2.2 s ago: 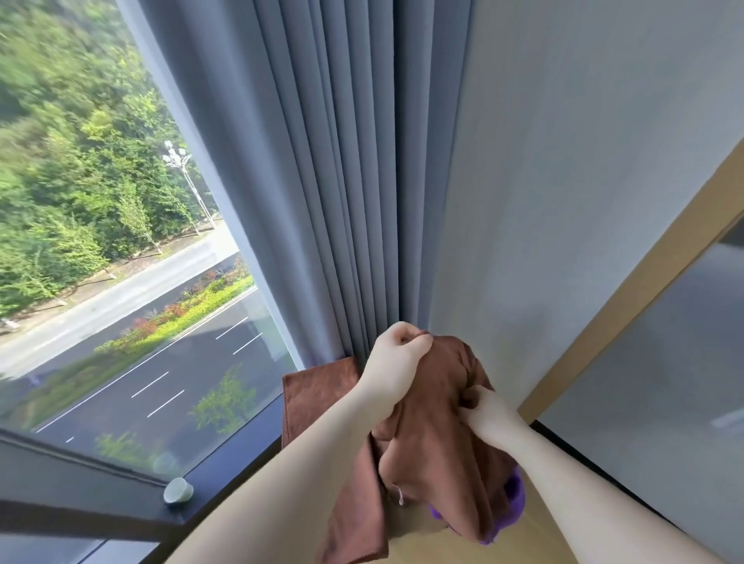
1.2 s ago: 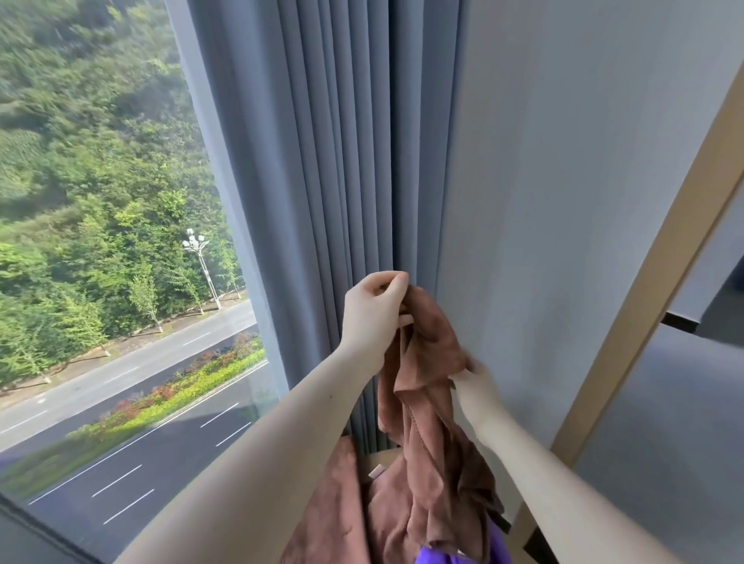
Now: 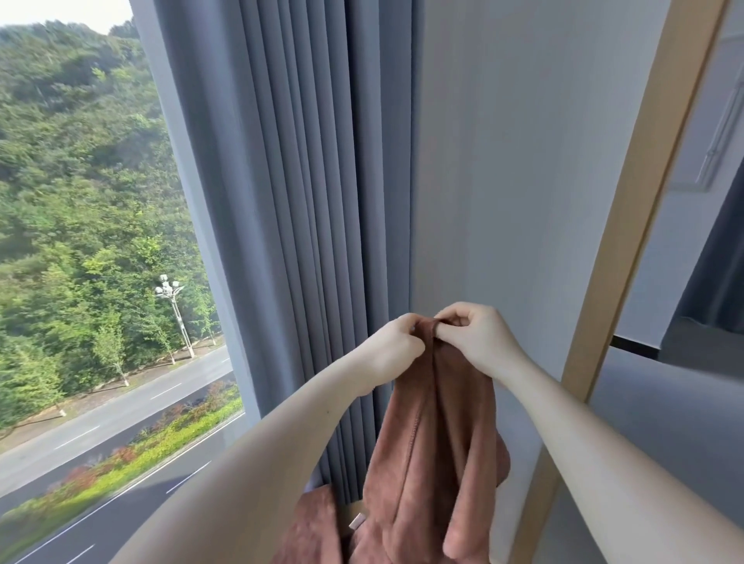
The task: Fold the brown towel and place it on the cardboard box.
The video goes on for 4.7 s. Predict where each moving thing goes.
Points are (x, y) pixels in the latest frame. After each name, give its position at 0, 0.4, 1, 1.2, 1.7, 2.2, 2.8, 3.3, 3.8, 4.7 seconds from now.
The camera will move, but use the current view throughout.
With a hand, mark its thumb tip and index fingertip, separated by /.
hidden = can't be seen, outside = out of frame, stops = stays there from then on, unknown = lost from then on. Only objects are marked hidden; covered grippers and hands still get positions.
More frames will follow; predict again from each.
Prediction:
brown towel: (436, 448) (447, 437) (438, 402) (430, 388) (433, 388) (461, 359) (468, 370) (451, 353) (444, 349) (454, 326)
left hand: (413, 353)/(435, 331) (458, 351)/(434, 359) (414, 257)/(424, 274) (404, 248)/(425, 263) (382, 293)/(378, 291) (338, 264)/(344, 281) (343, 265)/(358, 258) (351, 261)/(360, 254) (336, 264)/(345, 259) (346, 234)/(352, 242)
right hand: (426, 326)/(429, 327) (442, 322)/(454, 313) (476, 397)/(463, 415) (463, 381)/(432, 413) (505, 322)/(493, 322) (556, 276)/(534, 284) (580, 262)/(583, 271) (567, 278)/(562, 259) (565, 270)/(562, 262) (609, 236)/(595, 243)

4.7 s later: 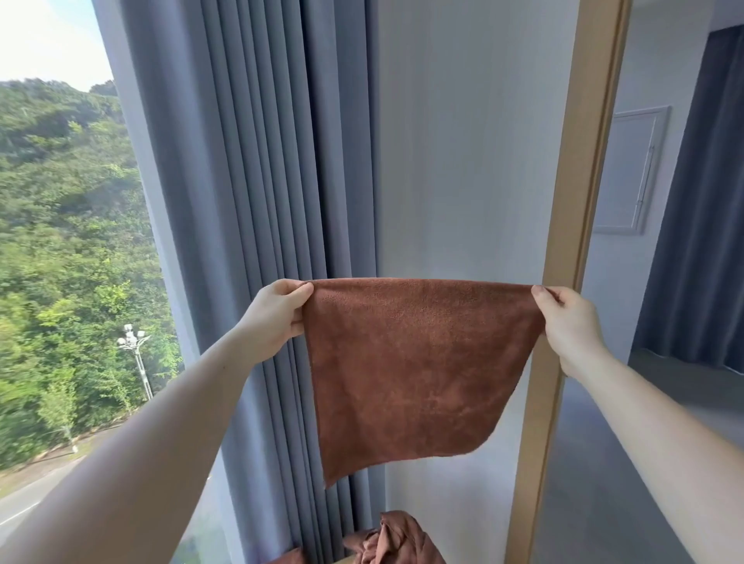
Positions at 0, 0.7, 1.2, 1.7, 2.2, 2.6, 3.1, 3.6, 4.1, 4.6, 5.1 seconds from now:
brown towel: (413, 370) (433, 406) (424, 425) (413, 415) (411, 406) (424, 408) (442, 405) (442, 394) (452, 402) (438, 374) (414, 364)
left hand: (310, 287)/(317, 294) (336, 308)/(341, 300) (414, 314)/(417, 313) (433, 309)/(425, 323) (401, 283)/(407, 293) (381, 300)/(382, 315) (384, 292)/(393, 292) (407, 282)/(392, 260) (462, 289)/(460, 284) (464, 261)/(465, 257) (439, 243)/(443, 236)
right hand: (539, 285)/(529, 290) (512, 287)/(507, 301) (442, 312)/(440, 316) (446, 304)/(421, 288) (449, 372)/(442, 360) (455, 327)/(467, 328) (467, 294)/(484, 258) (454, 289)/(454, 284) (472, 281)/(480, 266) (454, 377)/(454, 356) (446, 475)/(445, 453)

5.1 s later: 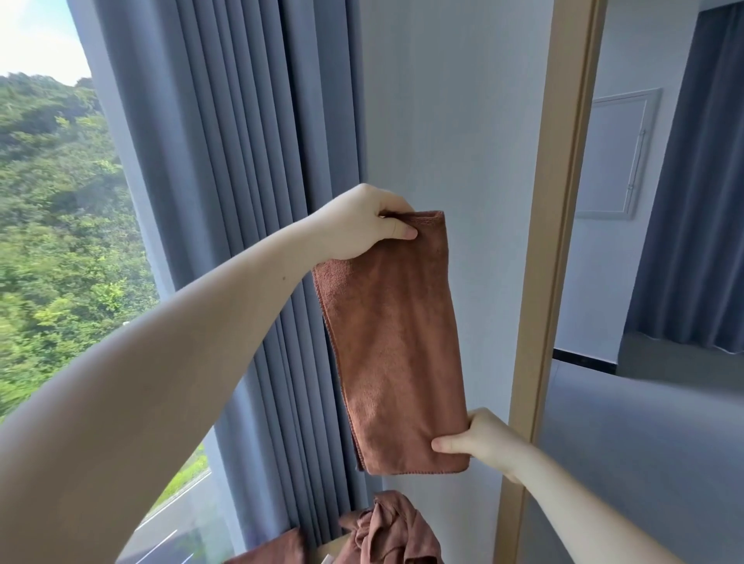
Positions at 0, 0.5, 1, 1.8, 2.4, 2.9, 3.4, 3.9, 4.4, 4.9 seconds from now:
brown towel: (395, 347) (397, 359) (423, 379) (374, 374) (337, 426) (288, 518) outside outside outside outside
left hand: (414, 229)/(419, 222) (415, 251)/(413, 248) (395, 305)/(385, 285) (320, 270)/(340, 287) (297, 402)/(297, 365) (248, 479)/(249, 453) outside outside outside/(223, 553) outside
right hand: (428, 451)/(429, 432) (421, 263)/(422, 261) (423, 264)/(421, 271) (402, 291)/(399, 306) (357, 349)/(351, 357) (317, 430)/(311, 438) (291, 539)/(282, 552) (279, 560)/outside (276, 521)/(272, 534) outside

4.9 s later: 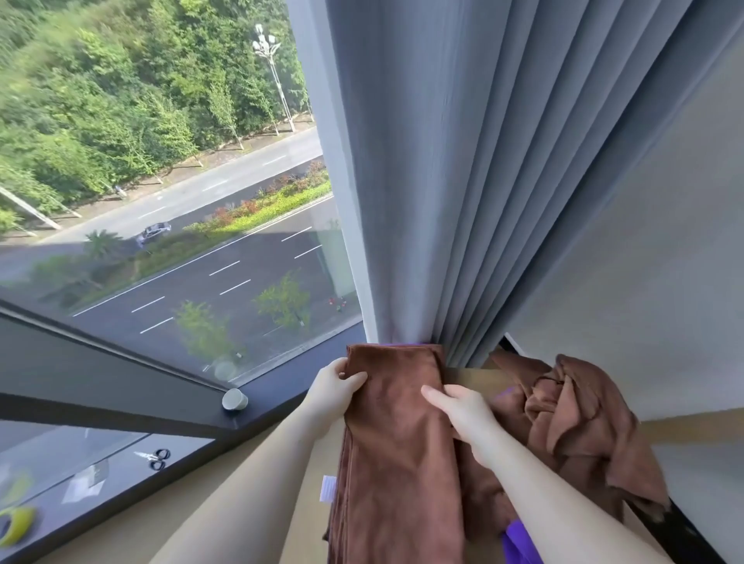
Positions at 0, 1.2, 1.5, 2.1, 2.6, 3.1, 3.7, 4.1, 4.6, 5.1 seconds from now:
brown towel: (400, 459) outside outside hidden hidden hidden hidden hidden hidden hidden
brown towel with white tag: (587, 430) (587, 430) (587, 430) (587, 430) (587, 430) (587, 430) (571, 455) (589, 462) (612, 456) (662, 402)
left hand: (362, 374)/(366, 368) (367, 528)/(366, 494) (349, 547)/(345, 509) (390, 507)/(398, 403) (386, 499)/(397, 399) (431, 445)/(435, 382) (559, 444)/(553, 429) (575, 413)/(576, 413) (653, 325)/(680, 325) outside
right hand: (422, 389)/(422, 401) (414, 515)/(433, 499) (412, 550)/(440, 537) (416, 513)/(422, 412) (419, 501)/(417, 407) (490, 430)/(480, 410) (612, 458)/(635, 445) (656, 458)/(653, 470) (720, 454)/(718, 462) (717, 446)/(725, 413)

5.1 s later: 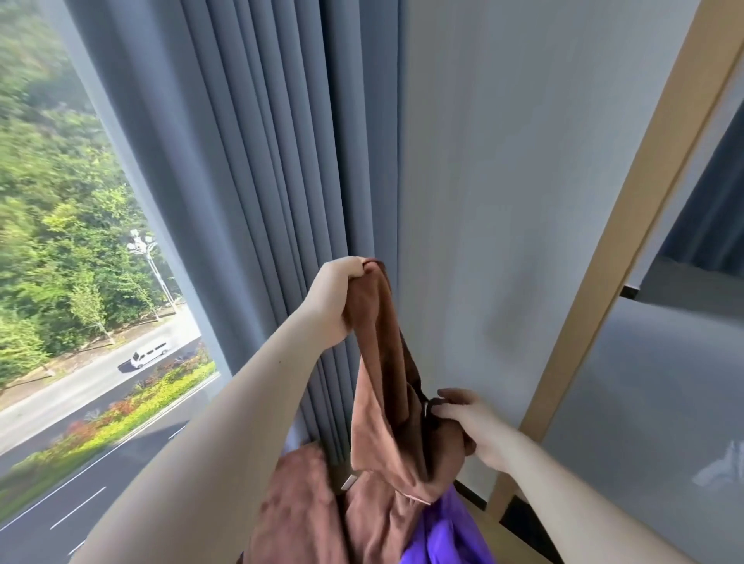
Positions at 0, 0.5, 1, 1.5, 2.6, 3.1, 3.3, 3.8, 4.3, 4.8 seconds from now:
brown towel with white tag: (398, 401) (385, 365) (404, 361) (408, 417) (424, 374) (426, 354) (421, 345) (419, 349) (408, 328) (422, 298)
left hand: (365, 276)/(376, 280) (370, 197)/(385, 200) (400, 189)/(414, 198) (413, 271)/(408, 262) (356, 313)/(375, 319) (357, 229)/(368, 228) (345, 203)/(358, 214) (327, 204)/(321, 222) (303, 194)/(307, 192) (291, 179)/(299, 172)
right hand: (430, 415)/(434, 399) (405, 442)/(422, 400) (398, 388)/(396, 389) (419, 339)/(403, 348) (469, 272)/(454, 276) (503, 258)/(490, 270) (519, 272)/(499, 269) (536, 282)/(527, 287) (552, 246)/(544, 233) (573, 226)/(572, 195)

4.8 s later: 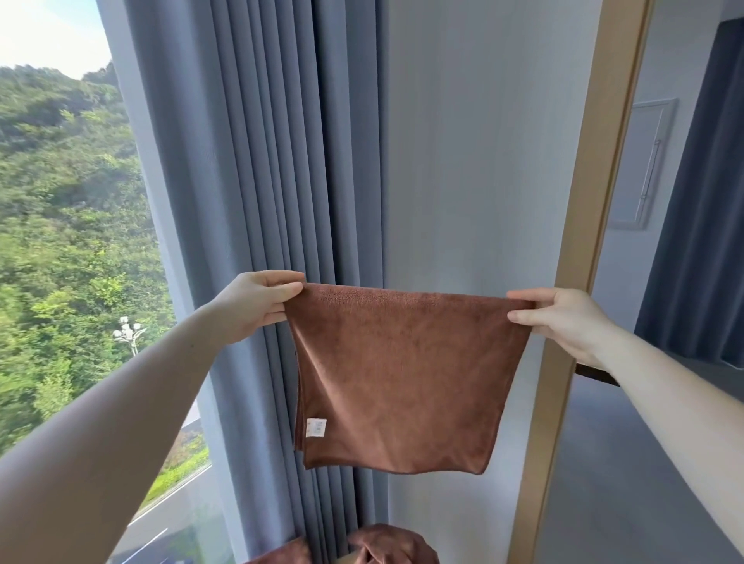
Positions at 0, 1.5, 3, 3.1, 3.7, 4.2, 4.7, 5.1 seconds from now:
brown towel with white tag: (401, 378) (434, 396) (427, 403) (423, 403) (444, 386) (417, 401) (440, 391) (460, 393)
left hand: (301, 286)/(306, 281) (318, 311)/(327, 310) (429, 306)/(429, 324) (421, 302)/(425, 318) (388, 312)/(393, 308) (377, 292)/(382, 276) (427, 289)/(410, 270) (479, 261)/(460, 271)
right hand: (507, 320)/(505, 297) (528, 292)/(528, 304) (446, 345)/(453, 349) (459, 368)/(459, 364) (463, 309)/(490, 313) (458, 317)/(454, 312) (431, 295)/(429, 291) (460, 289)/(459, 283)

